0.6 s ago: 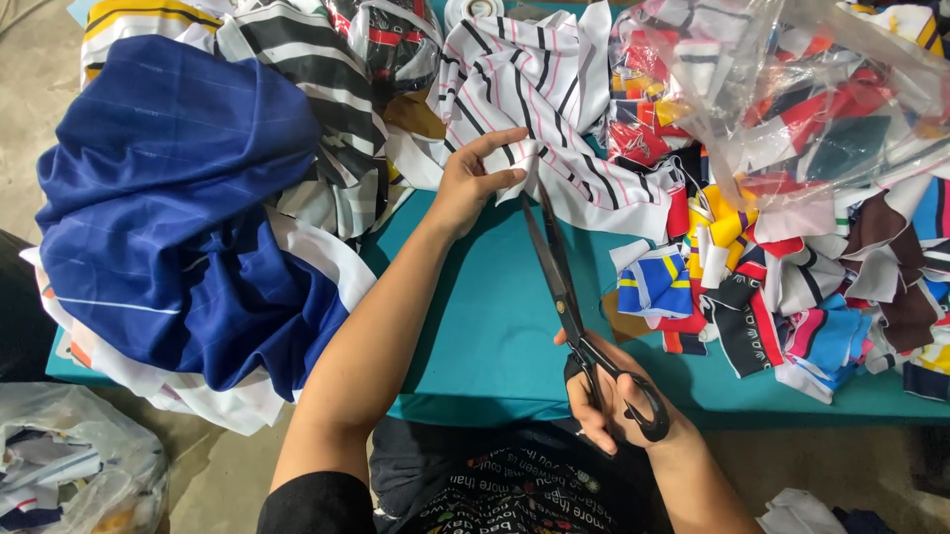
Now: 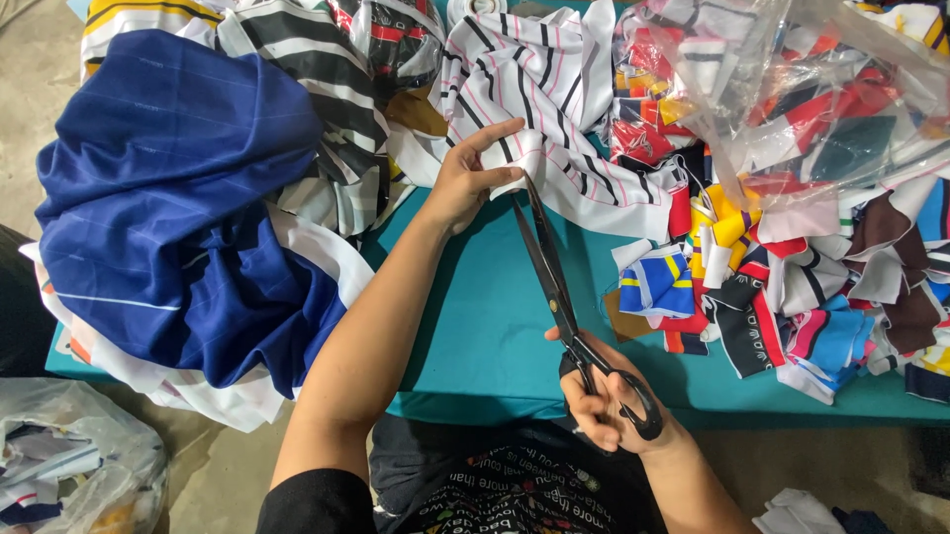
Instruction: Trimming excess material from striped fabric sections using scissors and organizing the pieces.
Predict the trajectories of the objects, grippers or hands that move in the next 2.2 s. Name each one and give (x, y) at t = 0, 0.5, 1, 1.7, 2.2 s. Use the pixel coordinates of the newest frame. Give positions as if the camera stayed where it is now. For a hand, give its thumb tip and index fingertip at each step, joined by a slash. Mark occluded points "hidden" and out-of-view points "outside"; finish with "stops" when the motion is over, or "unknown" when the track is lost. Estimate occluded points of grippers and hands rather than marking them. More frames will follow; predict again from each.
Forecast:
black tailor's scissors: (566, 320) (563, 314) (556, 298) stops
left hand: (520, 174)/(522, 125) (527, 189)/(532, 128) (523, 187)/(520, 113) (526, 195)/(524, 114) (531, 204)/(526, 114)
right hand: (616, 380)/(549, 338) (595, 369)/(539, 321) (570, 348)/(534, 305) (544, 351)/(534, 305) (539, 347)/(533, 302)

